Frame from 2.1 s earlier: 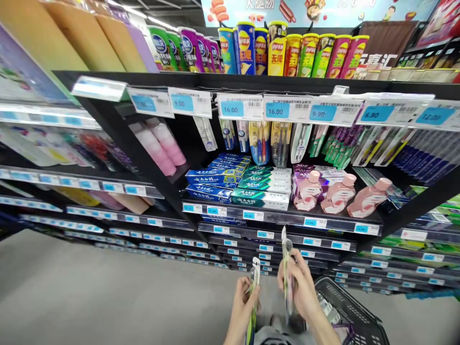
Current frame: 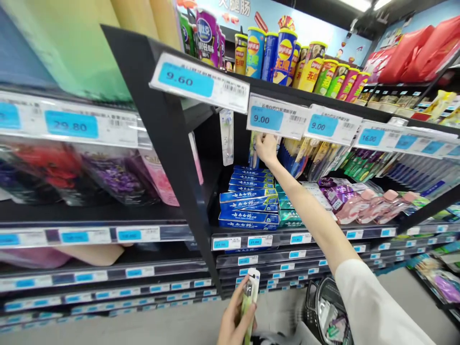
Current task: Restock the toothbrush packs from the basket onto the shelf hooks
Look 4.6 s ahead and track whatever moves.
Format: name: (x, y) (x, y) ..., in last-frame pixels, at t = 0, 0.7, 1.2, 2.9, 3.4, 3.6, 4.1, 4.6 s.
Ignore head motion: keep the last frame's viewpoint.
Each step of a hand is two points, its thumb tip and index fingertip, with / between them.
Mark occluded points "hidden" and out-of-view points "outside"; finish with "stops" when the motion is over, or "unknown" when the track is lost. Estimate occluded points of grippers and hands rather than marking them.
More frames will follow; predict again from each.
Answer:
green and white toothbrush pack: (256, 149) (247, 135) (247, 135) hidden hidden hidden hidden hidden
green and white toothbrush pack: (249, 305) (261, 226) (271, 179) (258, 154) (270, 151) (270, 151) hidden hidden
left hand: (253, 297)/(245, 274) (267, 238)/(256, 208) (264, 221)/(254, 195) (249, 289)/(257, 273) (263, 290)/(269, 277) (284, 314)/(291, 306) outside outside
right hand: (252, 131)/(253, 130) (260, 218)/(257, 196) (250, 181)/(267, 134) (254, 143)/(256, 139) (267, 185)/(276, 159) (344, 326)/(319, 293) outside outside

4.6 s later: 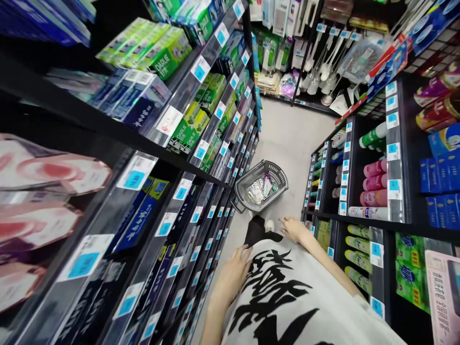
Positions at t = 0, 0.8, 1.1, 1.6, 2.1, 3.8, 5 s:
left hand: (249, 259)/(253, 248) (232, 204)/(234, 200) (238, 196)/(238, 194) (273, 183)/(273, 182) (258, 188)/(258, 189) (269, 191)/(268, 189) (263, 187)/(265, 185)
right hand: (281, 229)/(279, 222) (275, 194)/(277, 186) (272, 186)/(273, 179) (280, 166)/(279, 166) unknown

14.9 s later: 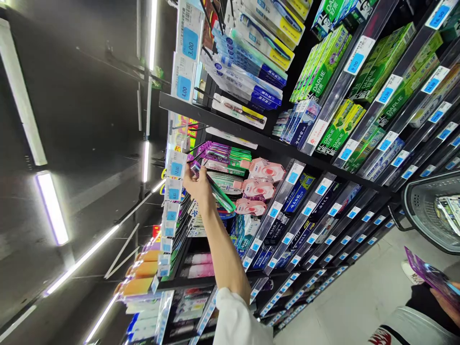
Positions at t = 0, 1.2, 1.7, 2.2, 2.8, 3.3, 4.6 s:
purple and green toothbrush pack: hidden hidden hidden (371, 257) (328, 242) (271, 221) (208, 166)

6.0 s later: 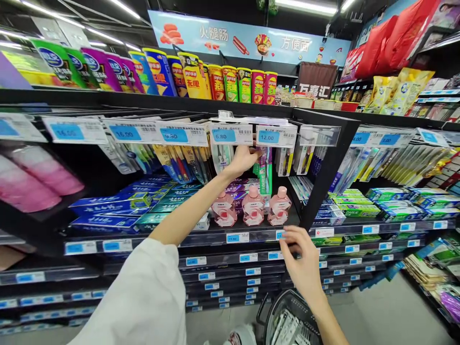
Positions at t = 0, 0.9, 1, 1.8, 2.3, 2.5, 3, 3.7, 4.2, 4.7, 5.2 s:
purple and green toothbrush pack: (264, 165) (278, 169) (278, 169) hidden hidden hidden hidden hidden hidden hidden hidden
white toothbrush packs: (287, 329) (287, 329) (287, 329) (287, 329) (287, 329) (287, 329) (287, 329) (287, 329) (289, 331) (298, 338) outside
right hand: (284, 238)/(280, 238) outside outside outside outside outside outside outside outside outside outside

